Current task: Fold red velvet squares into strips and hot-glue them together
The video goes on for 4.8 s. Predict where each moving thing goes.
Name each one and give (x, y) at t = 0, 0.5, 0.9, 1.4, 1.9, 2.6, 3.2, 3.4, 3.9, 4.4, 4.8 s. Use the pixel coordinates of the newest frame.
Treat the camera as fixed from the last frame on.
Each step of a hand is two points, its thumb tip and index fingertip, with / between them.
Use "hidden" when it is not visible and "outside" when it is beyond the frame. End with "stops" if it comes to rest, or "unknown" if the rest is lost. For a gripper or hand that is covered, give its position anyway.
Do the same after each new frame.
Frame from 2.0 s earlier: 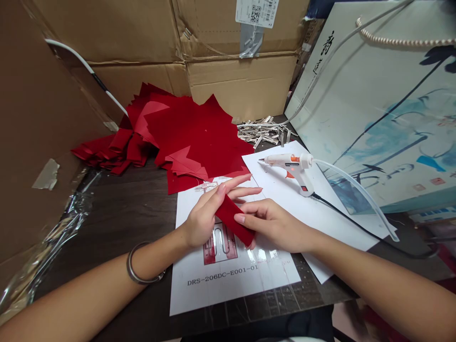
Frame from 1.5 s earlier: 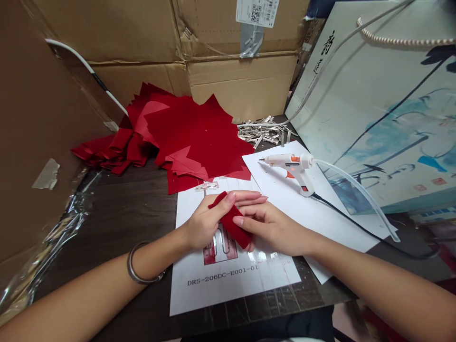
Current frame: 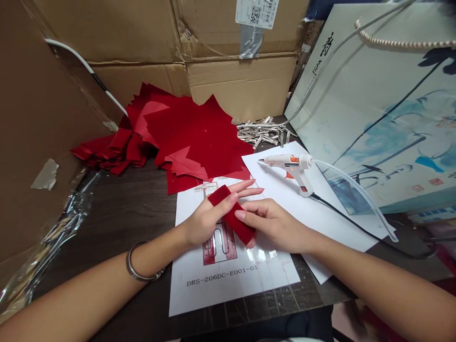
folded red velvet strip: (232, 216) (231, 215) (233, 217) (232, 216) (234, 202) (101, 123) hidden hidden hidden hidden hidden
red velvet square: hidden hidden hidden hidden hidden hidden hidden hidden hidden (231, 166) (244, 176)
left hand: (234, 193)/(254, 182) (226, 185)/(258, 187) (225, 183)/(258, 184) (221, 181)/(247, 178) (234, 187)/(246, 182) (109, 114)/(92, 109) (125, 116)/(99, 117) (119, 108)/(107, 104) (227, 173)/(226, 158) (220, 166)/(222, 167) (235, 181)/(231, 186)
right hand: (234, 213)/(244, 236) (234, 214)/(242, 238) (235, 215)/(243, 238) (234, 214)/(240, 235) (238, 206)/(236, 212) (237, 206)/(233, 200) (234, 213)/(227, 207) (235, 216)/(229, 210) (239, 226)/(237, 224) (241, 205)/(241, 207) (247, 185)/(247, 179)

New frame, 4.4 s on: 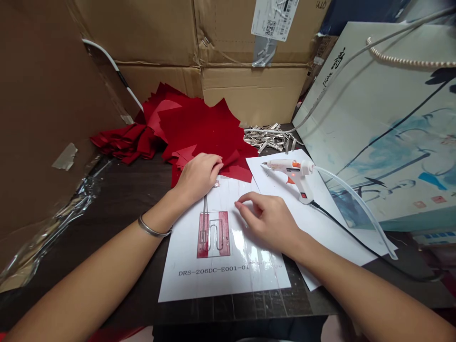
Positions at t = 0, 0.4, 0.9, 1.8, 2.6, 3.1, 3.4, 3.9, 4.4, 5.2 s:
red velvet square: (234, 166) (245, 175) (239, 190) (245, 199) (245, 206) (241, 200) (239, 199) (237, 195) (237, 194) (247, 186)
left hand: (223, 164)/(225, 166) (235, 178)/(231, 184) (235, 188)/(233, 191) (235, 190)/(235, 192) (237, 197)/(240, 207) (235, 189)/(231, 203) (239, 191)/(236, 198) (236, 187)/(231, 197) (231, 183)/(227, 179) (235, 196)/(247, 179)
right hand: (238, 204)/(239, 206) (246, 184)/(248, 179) (247, 186)/(239, 186) (241, 194)/(238, 189) (243, 196)/(237, 198) (247, 190)/(241, 203) (239, 198)/(234, 194) (242, 192)/(244, 199) (236, 199)/(234, 204) (243, 192)/(238, 192)

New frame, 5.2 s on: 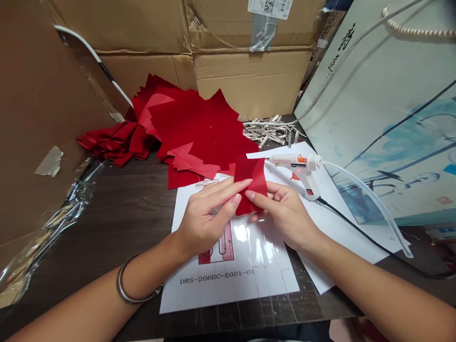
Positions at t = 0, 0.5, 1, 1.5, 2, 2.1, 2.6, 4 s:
red velvet square: (250, 186) (243, 193) (242, 191) (242, 191) (243, 191) (243, 191) (243, 191) (248, 199)
left hand: (237, 198)/(249, 179) (239, 197)/(243, 178) (238, 195)/(239, 173) (239, 197)/(241, 173) (240, 199)/(241, 175) (241, 200)/(241, 174) (241, 199)/(241, 174) (226, 196)/(243, 188)
right hand: (245, 194)/(240, 192) (242, 199)/(237, 199) (240, 201)/(236, 201) (239, 203)/(237, 202) (240, 205)/(237, 202) (239, 206)/(236, 202) (238, 207)/(237, 203) (246, 208)/(248, 184)

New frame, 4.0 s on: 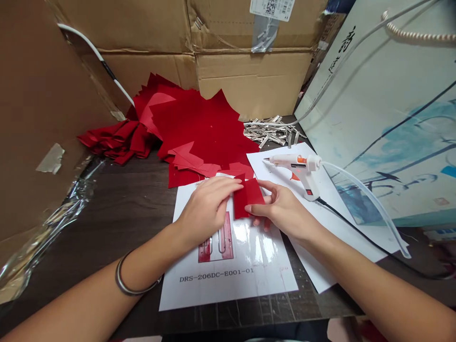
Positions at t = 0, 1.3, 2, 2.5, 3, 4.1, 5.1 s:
left hand: (226, 195)/(243, 187) (240, 218)/(249, 197) (240, 209)/(249, 200) (243, 216)/(245, 193) (246, 220)/(246, 193) (246, 222)/(244, 194) (243, 217)/(248, 196)
right hand: (245, 207)/(247, 184) (258, 208)/(247, 195) stops

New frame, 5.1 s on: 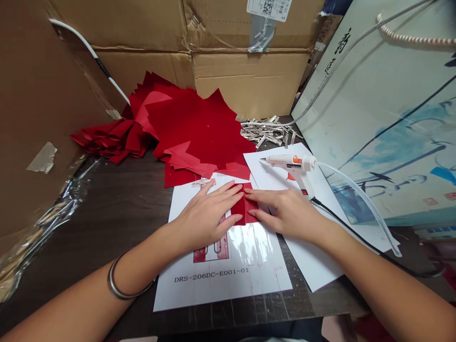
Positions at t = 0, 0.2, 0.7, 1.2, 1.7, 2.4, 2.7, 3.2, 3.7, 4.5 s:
left hand: (238, 217)/(244, 196) (241, 217)/(245, 196) (234, 209)/(244, 197) (233, 209)/(243, 197) (234, 211)/(245, 195) (238, 222)/(245, 195) (238, 223)/(244, 193) (237, 210)/(244, 196) (237, 216)/(245, 197) (237, 220)/(246, 203)
right hand: (255, 210)/(244, 195) (256, 210)/(244, 196) (257, 220)/(246, 220) (253, 232)/(240, 230) (264, 198)/(253, 190) (255, 209)/(245, 194) (256, 209)/(245, 194) (253, 216)/(242, 210) (254, 205)/(246, 192) (255, 208)/(245, 194)

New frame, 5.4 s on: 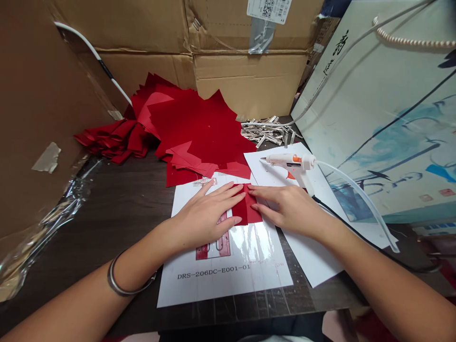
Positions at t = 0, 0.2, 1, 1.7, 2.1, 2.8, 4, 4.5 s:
right hand: (258, 204)/(247, 193) (259, 203)/(248, 198) (257, 203)/(248, 191) (257, 205)/(246, 197) (256, 205)/(245, 198) (257, 209)/(245, 207) (275, 201)/(250, 203) (253, 220)/(234, 216)

